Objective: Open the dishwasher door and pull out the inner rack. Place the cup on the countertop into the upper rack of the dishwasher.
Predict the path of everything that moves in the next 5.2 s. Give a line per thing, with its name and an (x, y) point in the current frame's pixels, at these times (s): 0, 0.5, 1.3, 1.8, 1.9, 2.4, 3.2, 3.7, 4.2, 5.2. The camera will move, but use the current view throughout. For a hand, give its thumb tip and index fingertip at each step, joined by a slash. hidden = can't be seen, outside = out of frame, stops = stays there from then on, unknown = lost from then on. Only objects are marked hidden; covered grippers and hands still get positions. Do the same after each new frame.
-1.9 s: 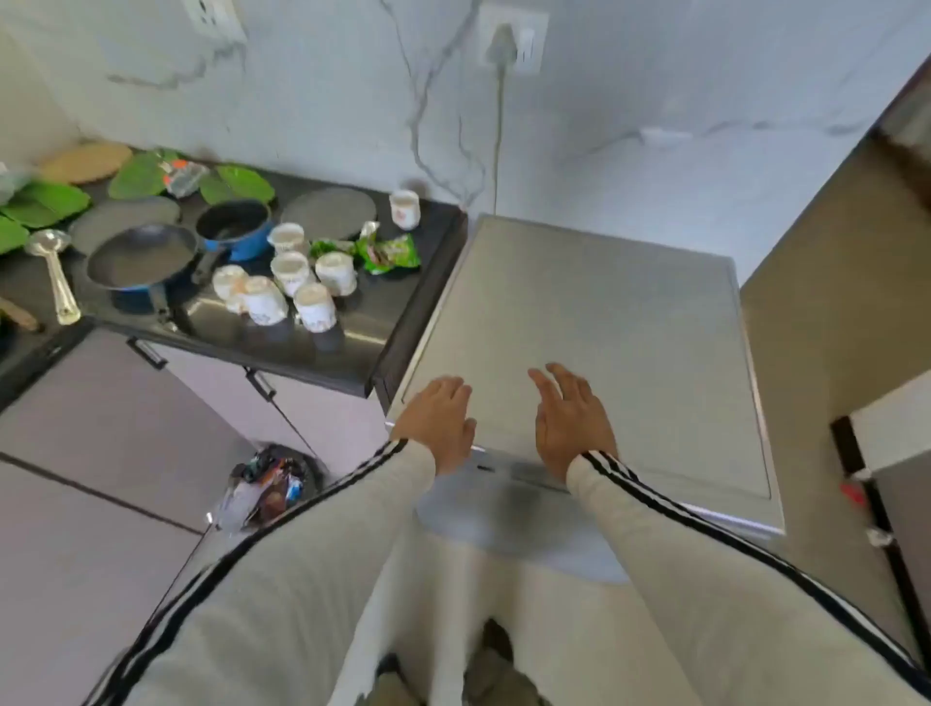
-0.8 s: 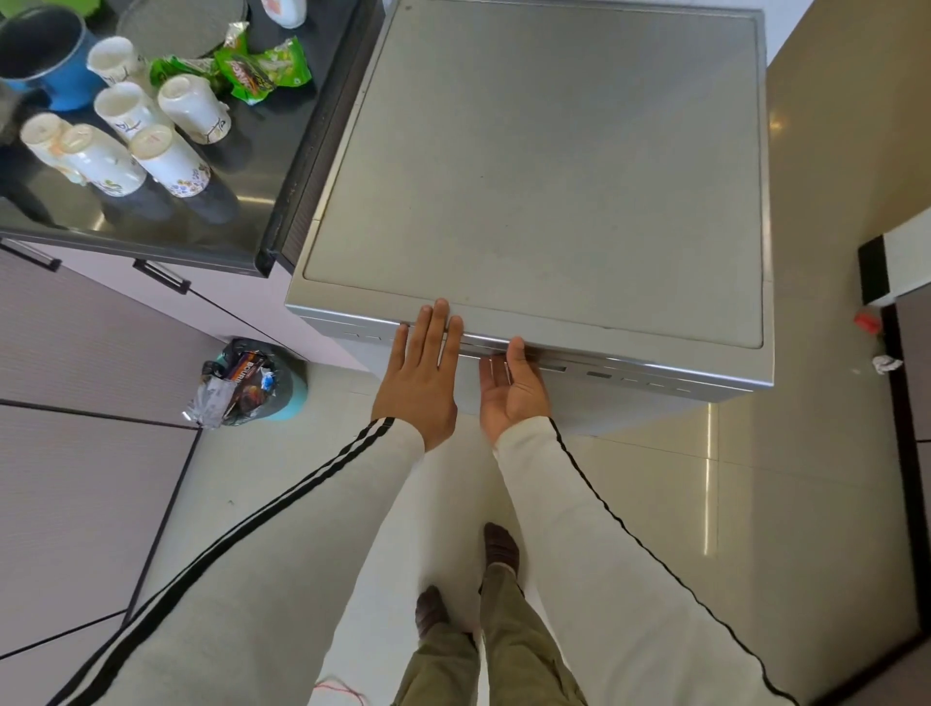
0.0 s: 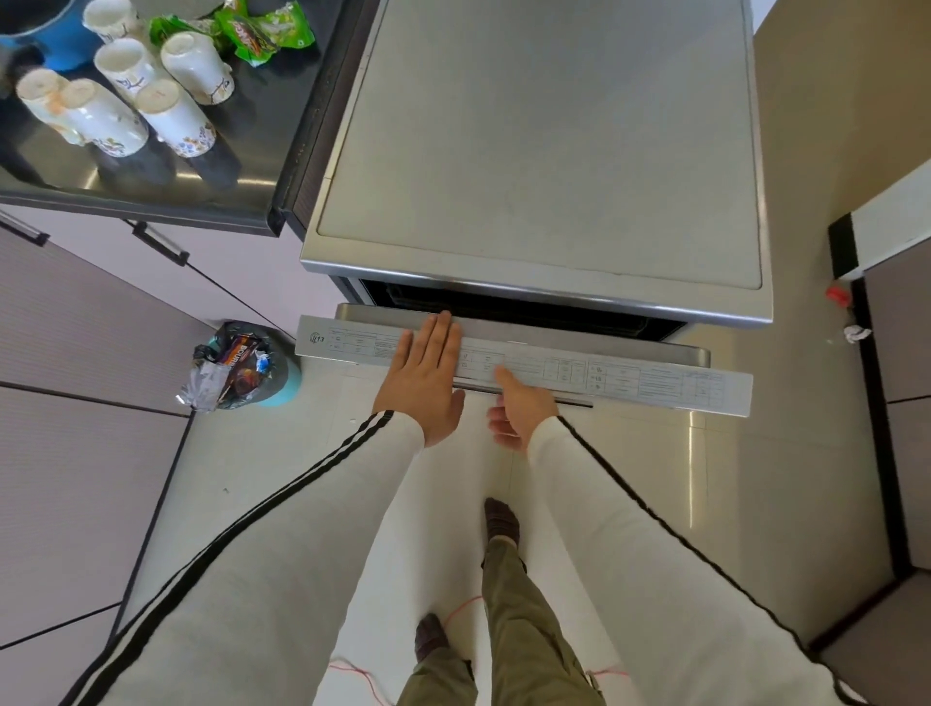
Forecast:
steel dishwasher door: (521, 364) (504, 435) (490, 499) (483, 507) (484, 509) (484, 500) (480, 486) stops
left hand: (459, 389)/(450, 323) (450, 471)/(442, 417) (430, 603)/(438, 511) (435, 627)/(435, 570) (435, 623)/(435, 572) (434, 611)/(435, 567) (416, 634)/(404, 590) outside/(282, 656) (172, 519)/(147, 458) (68, 108)/(52, 49)
right hand: (489, 365)/(490, 397) (487, 475)/(510, 378) (483, 617)/(483, 520) (473, 626)/(471, 577) (474, 625)/(470, 578) (476, 606)/(478, 571) (453, 638)/(469, 595) outside/(369, 658) (217, 505)/(245, 445) (119, 114)/(162, 55)

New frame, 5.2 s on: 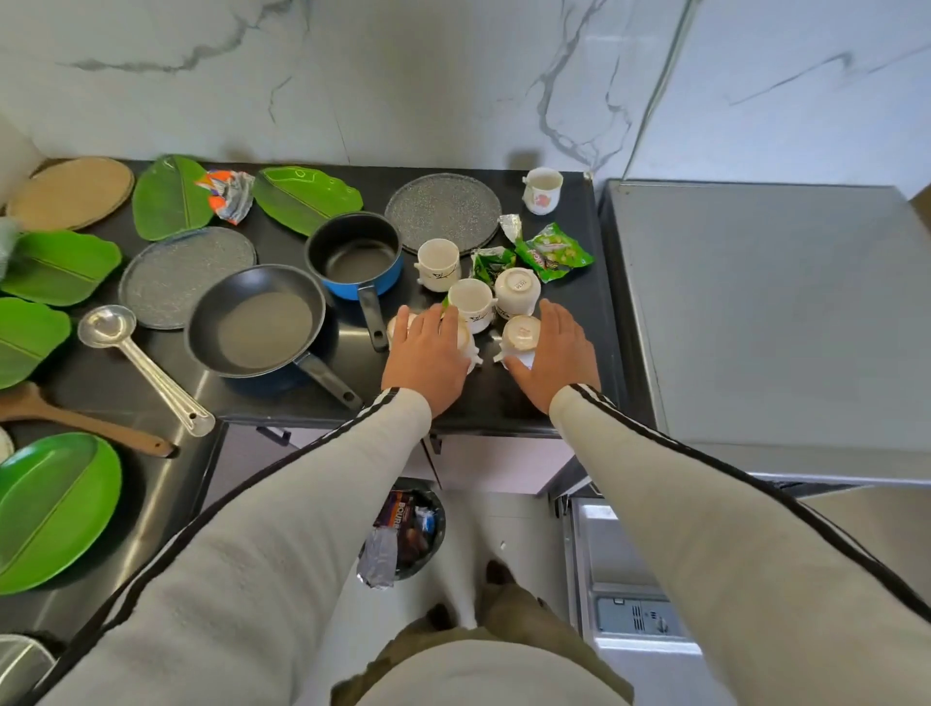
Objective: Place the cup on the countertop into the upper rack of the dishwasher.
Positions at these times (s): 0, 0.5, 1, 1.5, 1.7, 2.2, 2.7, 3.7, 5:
upper wire dishwasher rack: (759, 466) (759, 466) (759, 466) (759, 466) (759, 466) (759, 466) (759, 465) (768, 495) (812, 613)
white patterned cup: (454, 339) (465, 345) (549, 555) outside outside (763, 694) (686, 516) (699, 631) (672, 636)
white patterned cup: (521, 339) (524, 335) (666, 587) outside outside outside (746, 535) (768, 673) outside
left hand: (465, 354)/(451, 306) (465, 361)/(462, 317) (541, 562)/(537, 505) outside outside outside/(755, 664) (693, 534)/(686, 499) (728, 656)/(711, 633) (704, 692)/(707, 643)
right hand: (506, 354)/(547, 303) (506, 356)/(528, 312) (629, 579)/(667, 518) outside outside outside/(844, 684) (741, 547)/(724, 503) (772, 698)/(745, 631) outside

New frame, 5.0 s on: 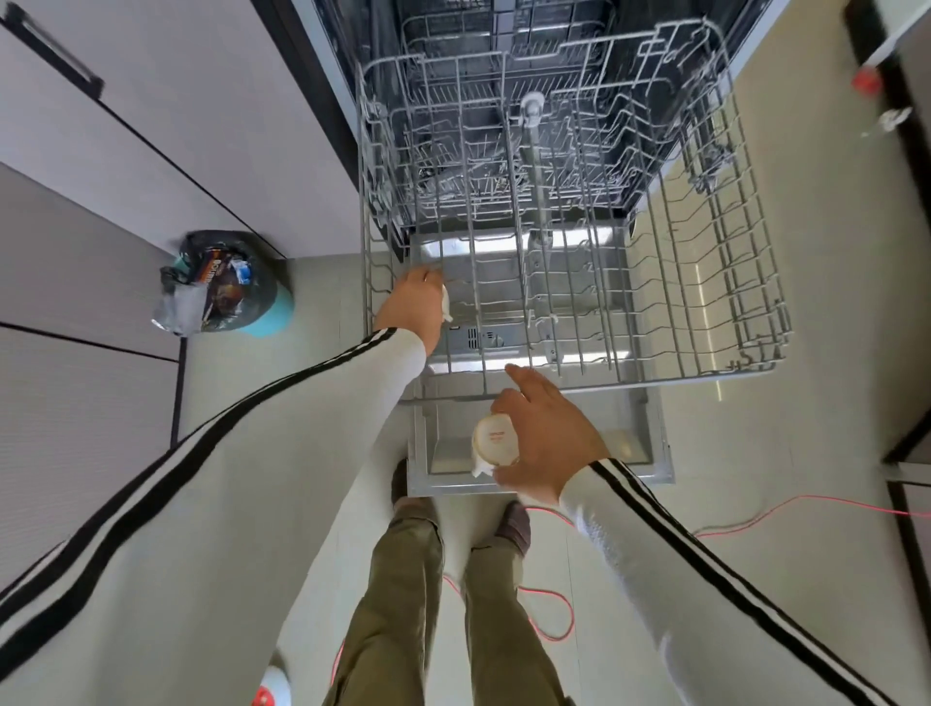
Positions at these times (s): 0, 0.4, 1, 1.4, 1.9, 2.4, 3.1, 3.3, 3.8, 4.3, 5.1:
white patterned cup: (438, 301) (438, 326) (426, 307) stops
white patterned cup: (496, 441) (480, 313) (430, 239) (412, 259) stops
white cup with orange stains: outside outside outside outside outside outside outside outside outside outside (416, 159)
white patterned cup: outside outside outside outside outside outside outside outside outside outside (467, 232)
left hand: (424, 318)/(434, 272) (411, 320)/(425, 301) (418, 302)/(407, 270) (395, 279)/(385, 241) (279, 234)/(262, 175) outside outside outside outside outside (366, 158)/(422, 117)
right hand: (493, 470)/(492, 405) (474, 347)/(479, 285) (432, 263)/(431, 207) (419, 285)/(415, 227) (378, 238)/(396, 178) (54, 27)/outside outside outside outside outside (435, 251)/(490, 213)

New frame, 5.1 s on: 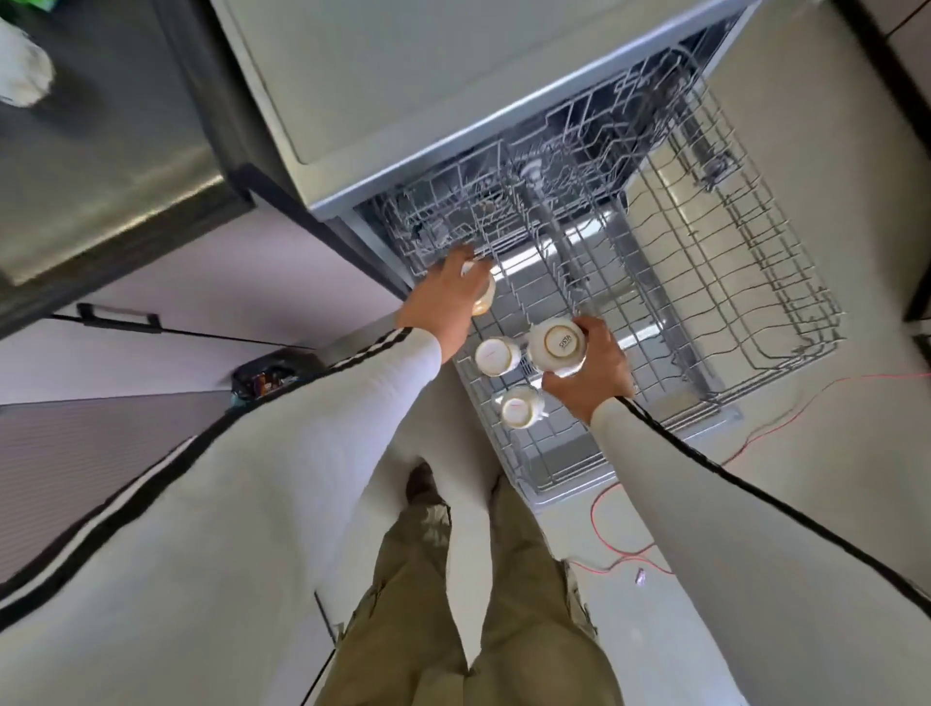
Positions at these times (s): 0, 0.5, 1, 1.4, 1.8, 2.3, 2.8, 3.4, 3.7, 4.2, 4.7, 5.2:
white cup with orange stains: (479, 290) (485, 309) (474, 314) stops
white patterned cup: (557, 345) (547, 319) (480, 250) (448, 254) stops
white patterned cup: outside outside outside outside outside outside outside outside outside outside (25, 116) (514, 357)
white patterned cup: (20, 66) (20, 66) (20, 66) (20, 66) (20, 66) (20, 66) (20, 66) (20, 66) outside (60, 80) (268, 279) (608, 392)
left hand: (450, 318)/(484, 266) (463, 302)/(473, 279) (474, 301)/(457, 273) (444, 280)/(420, 257) (440, 283)/(418, 250) (332, 341)/(314, 283) outside outside outside outside (46, 144)/outside (528, 393)/(506, 330)
right hand: (543, 376)/(573, 326) (540, 343)/(561, 296) (483, 273)/(480, 221) (464, 272)/(444, 224) (473, 274)/(449, 220) (350, 318)/(361, 267) outside outside outside (1, 121)/outside (225, 330)/(238, 246) (594, 430)/(626, 370)

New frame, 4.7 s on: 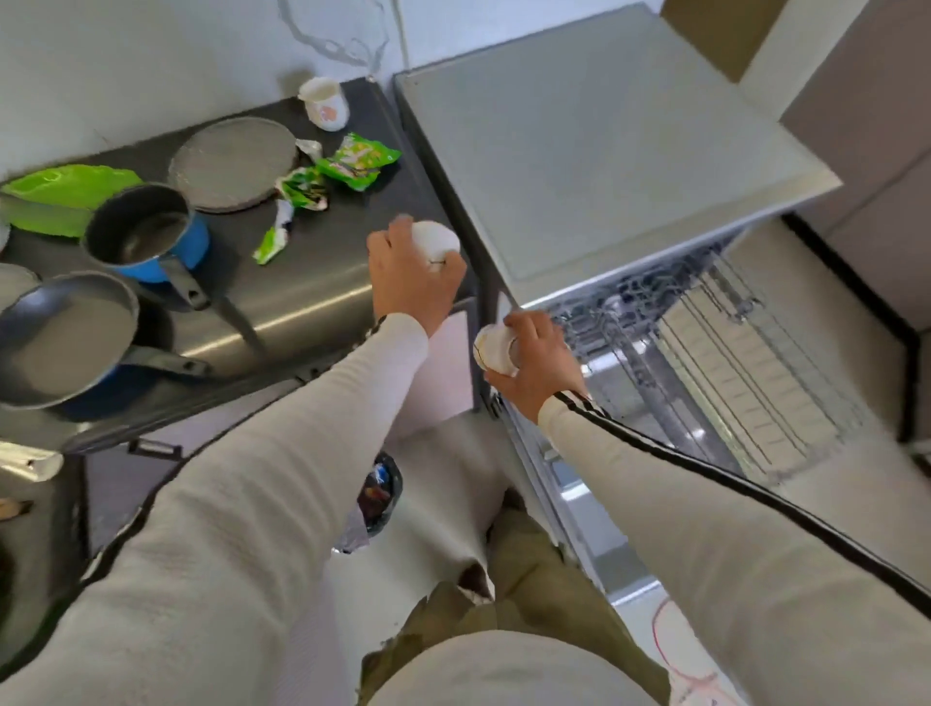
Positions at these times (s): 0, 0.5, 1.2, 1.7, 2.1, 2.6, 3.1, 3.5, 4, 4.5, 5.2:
white patterned cup: (432, 245) (654, 417) (669, 420) (662, 426) (663, 427) (645, 443) (645, 444) (627, 445) stops
white patterned cup: (496, 349) (728, 454) (680, 476) (671, 473) (673, 472) (683, 472) (664, 481) (677, 481) hidden hidden hidden
left hand: (452, 258)/(414, 228) (672, 444)/(650, 397) (674, 440)/(666, 400) (659, 444)/(660, 406) (664, 445)/(660, 406) (644, 460)/(645, 420) (640, 467)/(641, 424) (661, 457)/(657, 416) (574, 405)/(560, 357) (345, 302)/(319, 259) (312, 147)/(284, 133)
right hand: (488, 375)/(507, 323) (725, 475)/(742, 430) (701, 494)/(688, 456) (687, 486)/(678, 452) (686, 488)/(679, 452) (684, 491)/(691, 450) (673, 501)/(677, 461) (686, 496)/(688, 457) (584, 398)/(583, 362) (366, 277)/(365, 242) (308, 110)/(313, 54)

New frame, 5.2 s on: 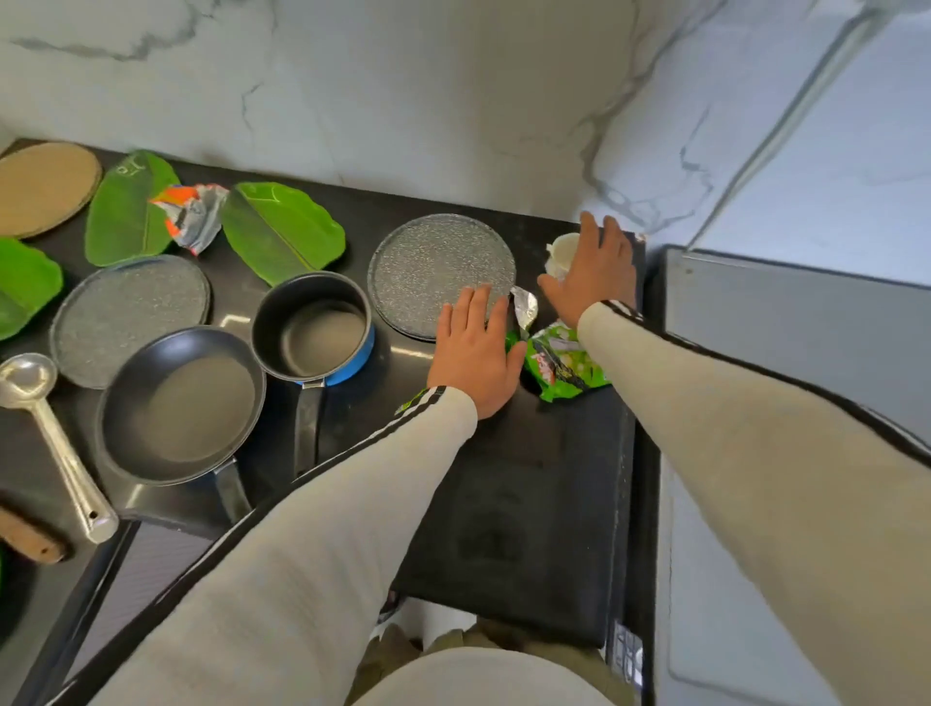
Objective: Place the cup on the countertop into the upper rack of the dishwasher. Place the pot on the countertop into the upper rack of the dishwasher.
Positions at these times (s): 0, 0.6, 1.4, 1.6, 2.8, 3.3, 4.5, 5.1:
white cup with pink flower: (564, 258) (559, 248) outside outside outside outside hidden hidden
left hand: (521, 341)/(500, 299) (504, 327)/(483, 296) outside outside outside outside outside/(564, 684) (439, 495)/(428, 442)
right hand: (543, 279)/(588, 219) (533, 257)/(566, 227) outside outside outside outside outside (449, 432)/(456, 402)

